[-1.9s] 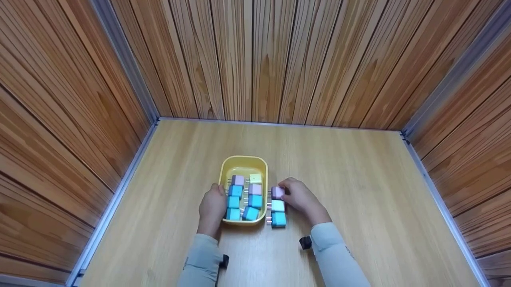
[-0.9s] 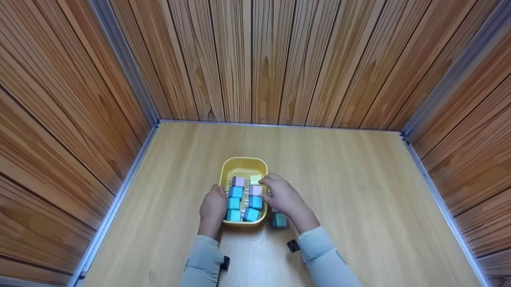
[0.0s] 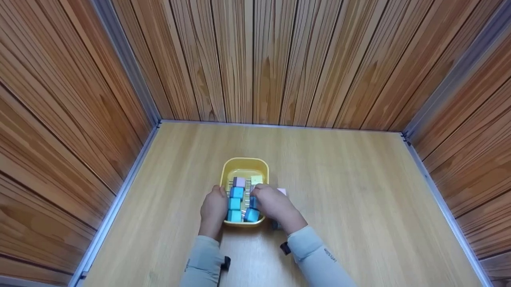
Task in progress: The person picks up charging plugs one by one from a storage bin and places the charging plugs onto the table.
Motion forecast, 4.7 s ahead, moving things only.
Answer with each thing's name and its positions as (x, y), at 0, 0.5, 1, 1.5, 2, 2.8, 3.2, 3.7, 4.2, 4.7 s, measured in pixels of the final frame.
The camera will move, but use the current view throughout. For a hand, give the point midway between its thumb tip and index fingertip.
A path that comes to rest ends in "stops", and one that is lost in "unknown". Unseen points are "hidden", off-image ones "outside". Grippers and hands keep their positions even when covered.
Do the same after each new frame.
blue charging plug: (253, 203) (253, 203) (252, 204) (251, 204) (251, 204) (251, 203) (253, 200) (255, 196) (261, 191) (267, 188)
right hand: (257, 201) (256, 198) (256, 199) (255, 198) (255, 199) (254, 198) (255, 198) (258, 194) (266, 188) (270, 186)

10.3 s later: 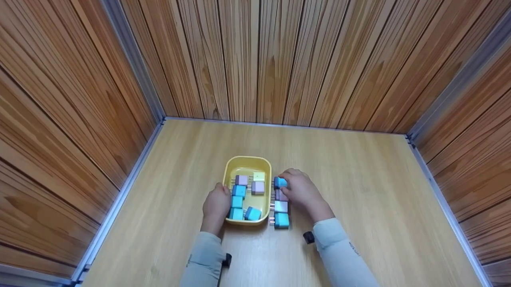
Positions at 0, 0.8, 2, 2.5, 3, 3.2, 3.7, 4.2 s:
right hand: (283, 183) (268, 193) (258, 203) (254, 208) stops

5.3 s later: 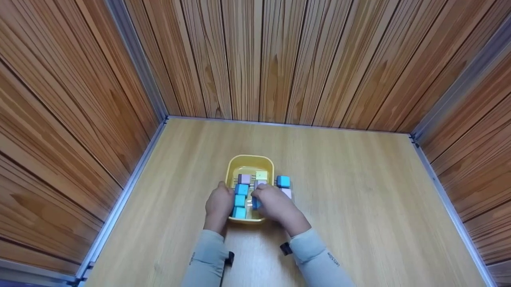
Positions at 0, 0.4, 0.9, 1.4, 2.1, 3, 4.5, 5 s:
blue charging plug: (255, 203) (257, 202) (264, 203) (270, 203) (280, 204) (292, 208) (303, 217) (303, 219)
right hand: (258, 203) (260, 201) (266, 200) (270, 201) (282, 202) (292, 207) (304, 217) (305, 219)

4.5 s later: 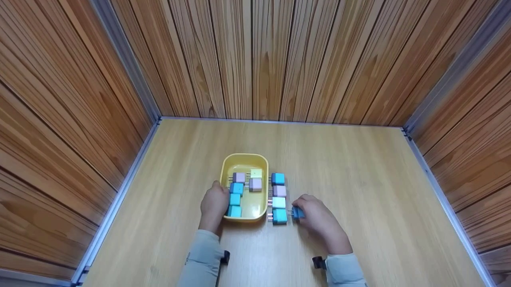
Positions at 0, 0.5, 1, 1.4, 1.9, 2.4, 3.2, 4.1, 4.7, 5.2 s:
right hand: (300, 213) (301, 215) (302, 216) (302, 216) (301, 216) (300, 214) (291, 208) (267, 207) (254, 207) (247, 208)

